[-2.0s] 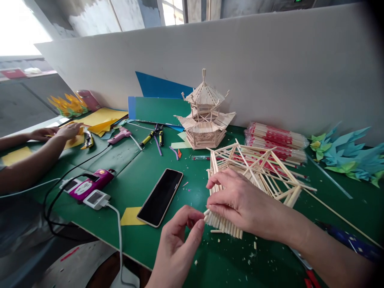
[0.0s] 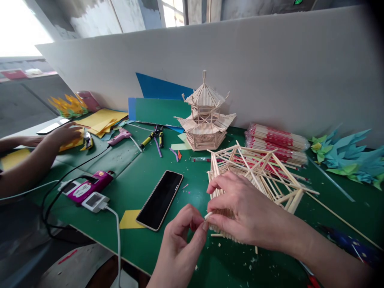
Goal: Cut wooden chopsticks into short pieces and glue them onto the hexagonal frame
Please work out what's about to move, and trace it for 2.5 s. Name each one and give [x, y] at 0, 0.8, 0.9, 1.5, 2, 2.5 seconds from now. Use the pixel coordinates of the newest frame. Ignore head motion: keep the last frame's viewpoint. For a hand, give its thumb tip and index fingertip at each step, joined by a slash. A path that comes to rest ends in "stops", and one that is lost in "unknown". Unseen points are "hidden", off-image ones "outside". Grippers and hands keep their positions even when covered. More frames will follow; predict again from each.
left hand: [209, 221]/[205, 238] [200, 226]/[202, 238] [199, 225]/[201, 236] [207, 222]/[205, 236] [209, 223]/[207, 237] [201, 225]/[206, 232]
right hand: [212, 216]/[216, 223] [212, 219]/[214, 222] [211, 219]/[213, 223] [217, 210]/[214, 217] [215, 210]/[217, 221] [242, 188]/[228, 181]

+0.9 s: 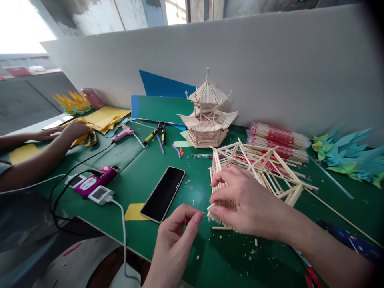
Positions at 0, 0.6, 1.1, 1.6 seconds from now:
left hand: [202, 215]/[204, 225] [210, 212]/[207, 225] [212, 213]/[210, 225] [204, 215]/[208, 221]
right hand: [214, 209]/[216, 213] [219, 200]/[216, 208] [217, 200]/[219, 211] [244, 179]/[230, 174]

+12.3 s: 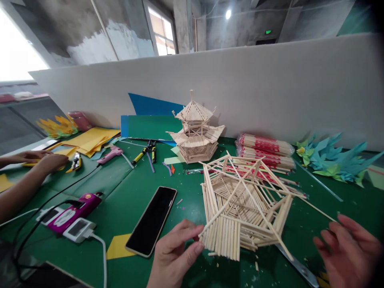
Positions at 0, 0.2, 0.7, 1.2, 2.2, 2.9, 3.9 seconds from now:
left hand: [201, 243]/[203, 230] [200, 246]/[202, 229] [199, 245]/[202, 226] [203, 248]/[205, 228] [199, 243]/[204, 229] [196, 242]/[200, 224] outside

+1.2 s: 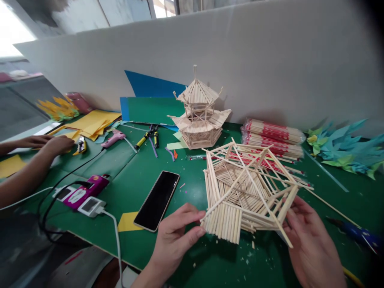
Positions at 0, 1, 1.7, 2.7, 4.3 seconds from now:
hexagonal chopstick frame: [248, 192] [246, 192] [246, 192] [246, 190] [242, 179]
left hand: [203, 231]/[206, 215] [199, 227]/[205, 215] [197, 225]/[201, 209] outside [218, 215]/[224, 216]
right hand: [290, 207]/[291, 196] [288, 207]/[284, 197] [293, 210]/[290, 199] [318, 280]/[319, 261] [254, 213]/[261, 191]

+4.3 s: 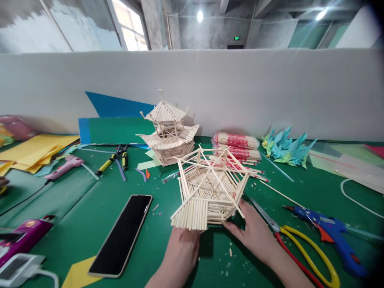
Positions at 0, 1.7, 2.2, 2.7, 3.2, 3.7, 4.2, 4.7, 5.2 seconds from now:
long wooden chopstick: [282, 194] [295, 256] [302, 270] [307, 283] [239, 261] [239, 271] [249, 253] [240, 264] [230, 245]
short chopstick piece: hidden outside [215, 285] [208, 265] [222, 254] [223, 253] [221, 252] [218, 249] [209, 211]
left hand: [194, 233]/[201, 233] outside unknown
right hand: [228, 220]/[231, 197] [280, 230]/[266, 219] unknown

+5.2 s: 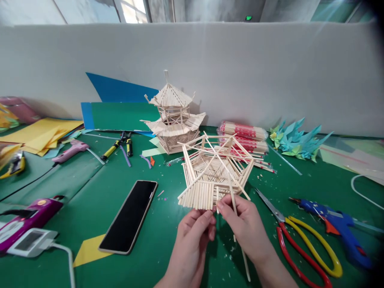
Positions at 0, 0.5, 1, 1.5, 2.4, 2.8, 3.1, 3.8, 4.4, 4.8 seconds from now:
long wooden chopstick: [239, 232] [236, 224] [236, 223] [237, 223] [248, 245] [250, 256] [246, 262] [258, 276] [260, 280] [285, 275]
short chopstick piece: [217, 198] [215, 197] [215, 196] [215, 196] [226, 235] [228, 254] [232, 252] [228, 243] [225, 260] [231, 260]
left hand: [212, 211]/[213, 218] [210, 207]/[210, 215] [210, 207]/[211, 216] [207, 207]/[211, 216] [221, 233]/[226, 236] [230, 245]/[233, 252] [231, 243]/[236, 255] [228, 234]/[229, 242] [227, 257]/[231, 245] [231, 276]/outside
right hand: [217, 203]/[219, 216] [214, 200]/[217, 213] [215, 199]/[218, 213] [214, 200]/[217, 215] [225, 241]/[232, 258] [247, 260]/[241, 280] [243, 268]/[236, 285] [248, 251]/[240, 264] [238, 270]/outside [240, 272]/[239, 274]

